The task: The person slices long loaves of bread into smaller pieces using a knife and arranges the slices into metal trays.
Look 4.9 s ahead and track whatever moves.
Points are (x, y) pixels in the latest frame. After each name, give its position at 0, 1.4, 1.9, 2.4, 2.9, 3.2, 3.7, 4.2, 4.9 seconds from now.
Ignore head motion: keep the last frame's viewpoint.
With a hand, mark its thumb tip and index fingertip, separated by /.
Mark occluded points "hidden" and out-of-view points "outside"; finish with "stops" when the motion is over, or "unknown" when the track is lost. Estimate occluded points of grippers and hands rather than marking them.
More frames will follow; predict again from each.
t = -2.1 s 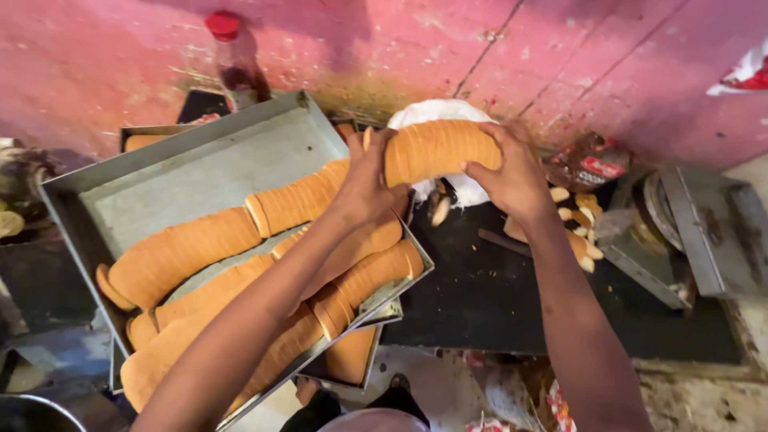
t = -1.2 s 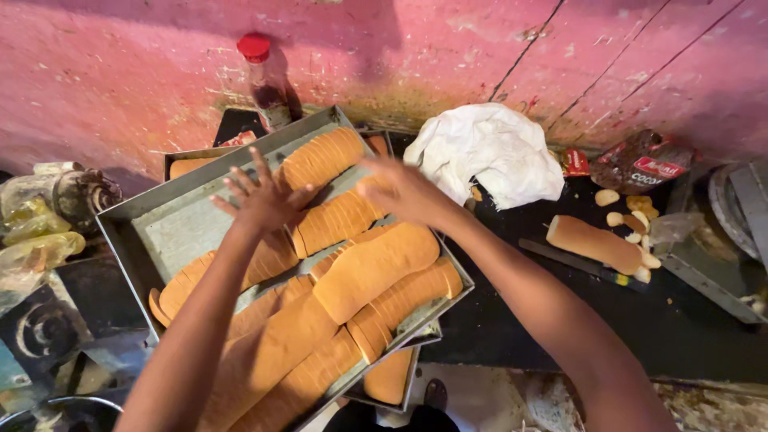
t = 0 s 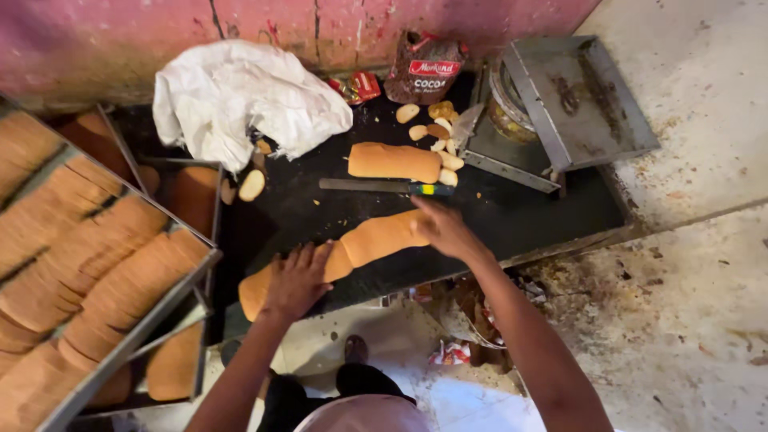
bread loaf: (292, 277) (292, 264) (289, 258) (301, 272) (302, 264) stops
bread loaf: (390, 235) (385, 217) (385, 217) (380, 184) (301, 130) stops
long bread knife: (384, 186) (346, 239) (362, 268) (468, 261) (343, 247) (342, 239) (356, 264) (360, 249) (339, 238)
left hand: (331, 288)/(330, 238) (339, 244)/(326, 225) (342, 240)/(327, 218) (354, 217)/(351, 172) (341, 241)/(329, 226) (340, 239)/(327, 225) (339, 242)/(326, 225) (343, 241)/(327, 227) (339, 240)/(322, 230)
right hand: (414, 229)/(413, 199) (372, 303)/(368, 268) (388, 334)/(388, 304) (460, 318)/(474, 289) (372, 312)/(372, 279) (365, 301)/(367, 268) (376, 313)/(375, 280) (380, 308)/(381, 277) (366, 303)/(365, 270)

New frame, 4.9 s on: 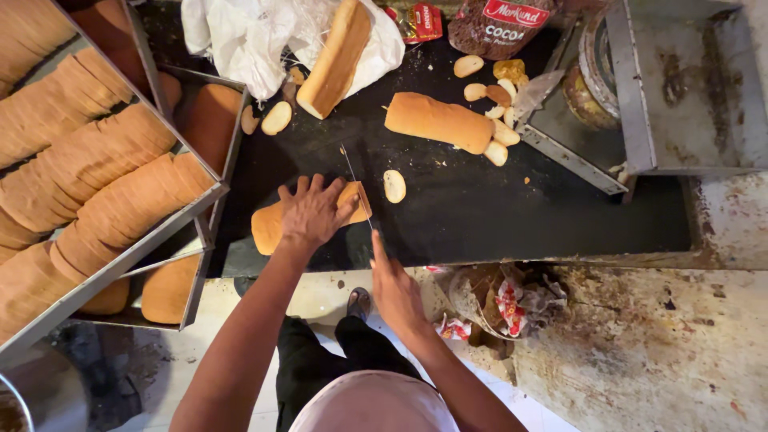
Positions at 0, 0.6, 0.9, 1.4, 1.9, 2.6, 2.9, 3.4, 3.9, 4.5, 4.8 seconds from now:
bread loaf: (310, 217) (309, 216) (314, 217) (313, 216) (313, 216) (315, 215) (315, 213) (315, 215) (344, 209) stops
long bread knife: (360, 196) (371, 233) (353, 190) (352, 190) (360, 212) (345, 186) (363, 227) (361, 225) (384, 199) (373, 189) (386, 224)
left hand: (358, 200)/(342, 185) (353, 202)/(337, 187) (350, 202)/(335, 187) (351, 201)/(334, 186) (350, 202)/(335, 187) (345, 202)/(331, 186) (346, 202)/(331, 187) (347, 207)/(331, 185) (375, 214)/(357, 180) (370, 202)/(356, 186) (370, 201)/(356, 184)
right hand: (376, 273)/(381, 238) (386, 297)/(390, 264) (368, 259)/(373, 224) (368, 266)/(372, 230) (375, 278)/(379, 245) (359, 258)/(364, 221) (375, 290)/(378, 255) (376, 291)/(379, 257) (393, 276)/(401, 241) (389, 267)/(393, 230) (400, 291)/(403, 257)

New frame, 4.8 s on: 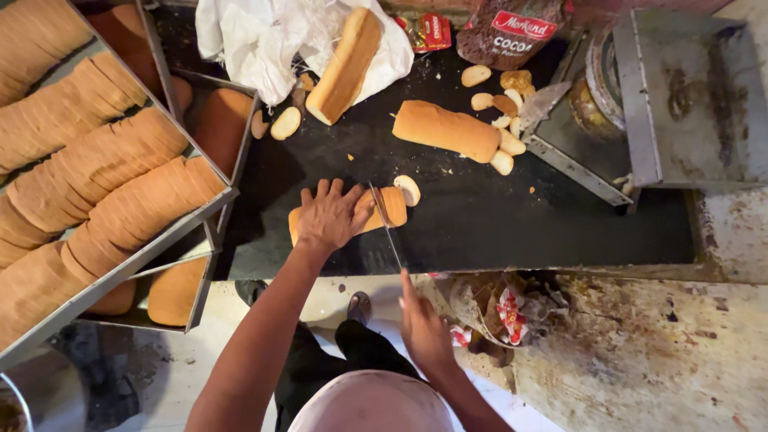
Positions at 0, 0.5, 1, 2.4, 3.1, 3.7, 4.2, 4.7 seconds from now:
long bread knife: (388, 232) (381, 219) (367, 195) (376, 230) (364, 195) (358, 198) (357, 201) (364, 196)
left hand: (372, 208)/(358, 191) (370, 208)/(356, 190) (364, 208)/(347, 197) (360, 210)/(345, 196) (359, 211)/(344, 192) (357, 212)/(340, 198) (356, 211)/(341, 198) (338, 219)/(322, 210)
right hand: (401, 299)/(404, 264) (397, 292)/(400, 259) (382, 269)/(387, 233) (389, 301)/(394, 265) (377, 273)/(383, 237) (372, 275)/(378, 237) (374, 271)/(377, 235) (382, 280)/(390, 241)

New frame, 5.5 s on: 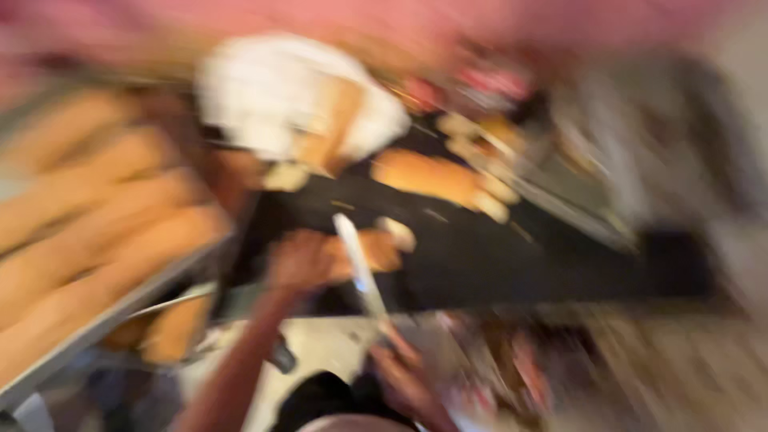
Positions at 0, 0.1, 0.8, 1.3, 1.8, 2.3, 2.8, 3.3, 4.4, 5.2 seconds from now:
bread loaf: (342, 256) (392, 283) (342, 243) (323, 218) (333, 219) stops
long bread knife: (362, 274) (407, 301) (399, 199) (433, 210) (342, 210) (336, 205) (349, 242) (347, 236) (330, 207) (327, 198)
left hand: (335, 270)/(322, 247) (389, 290)/(379, 270) (349, 269)/(330, 228) (337, 239)/(316, 201) (335, 217)/(323, 203) (333, 214)/(320, 204) (331, 211)/(318, 199) (330, 213)/(317, 202) (325, 212)/(314, 201) (321, 210)/(312, 201)
right hand: (374, 334)/(380, 303) (367, 307)/(375, 282) (380, 221)/(385, 210) (408, 264)/(417, 247) (357, 281)/(363, 248) (349, 276)/(354, 242) (366, 306)/(364, 270) (361, 300)/(361, 269) (346, 281)/(348, 247) (341, 270)/(344, 237)

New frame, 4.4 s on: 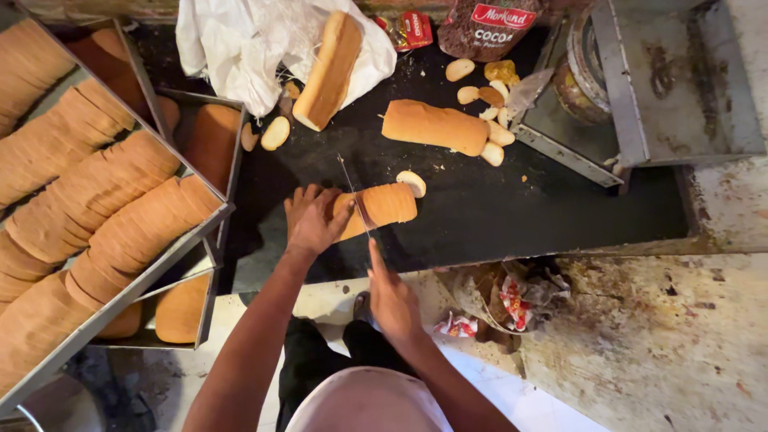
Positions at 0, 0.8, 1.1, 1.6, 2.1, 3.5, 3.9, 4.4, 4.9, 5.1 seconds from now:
long bread knife: (359, 204) (356, 195) (349, 197) (360, 232) (353, 213) (345, 217) (335, 208) (351, 243) (350, 243) (338, 201)
left hand: (352, 208)/(340, 196) (349, 207)/(338, 195) (346, 207)/(335, 196) (345, 207)/(335, 197) (344, 210)/(335, 200) (338, 211)/(329, 200) (337, 219)/(326, 202) stops
right hand: (373, 282)/(378, 247) (368, 270)/(374, 237) (361, 267)/(366, 231) (372, 298)/(376, 263) (368, 286)/(372, 253) (360, 289)/(365, 256) (349, 280)/(355, 244) (365, 311)/(368, 276) (359, 309)/(365, 276) (352, 280)/(358, 244)

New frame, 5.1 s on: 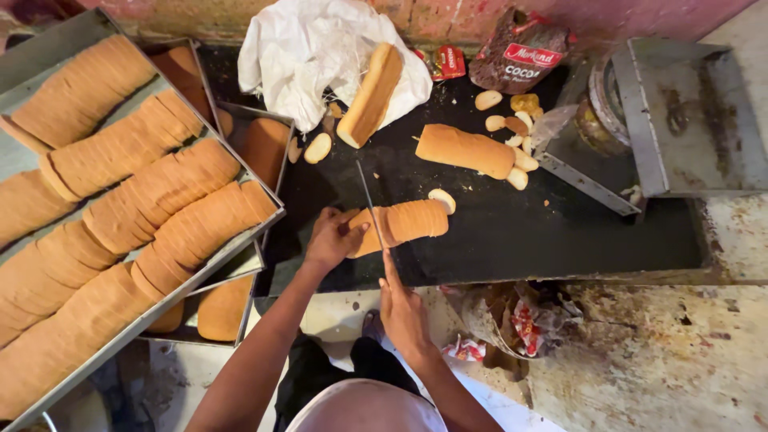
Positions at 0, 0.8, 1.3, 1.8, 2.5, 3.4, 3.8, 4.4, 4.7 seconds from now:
long bread knife: (373, 210) (371, 235) (366, 225) (361, 217) (370, 255) (356, 218) (363, 234) (356, 216) (351, 221)
left hand: (366, 228)/(355, 210) (362, 227)/(354, 212) (363, 232)/(349, 212) (359, 231)/(343, 214) (359, 230)/(344, 214) (353, 232)/(345, 217) stops
right hand: (382, 286)/(390, 251) (382, 301)/(387, 267) (381, 295)/(386, 263) (372, 287)/(380, 251) (381, 316)/(384, 284) (367, 289)/(374, 253) (375, 306)/(380, 272) (365, 292)/(372, 257) (358, 293)/(365, 257)

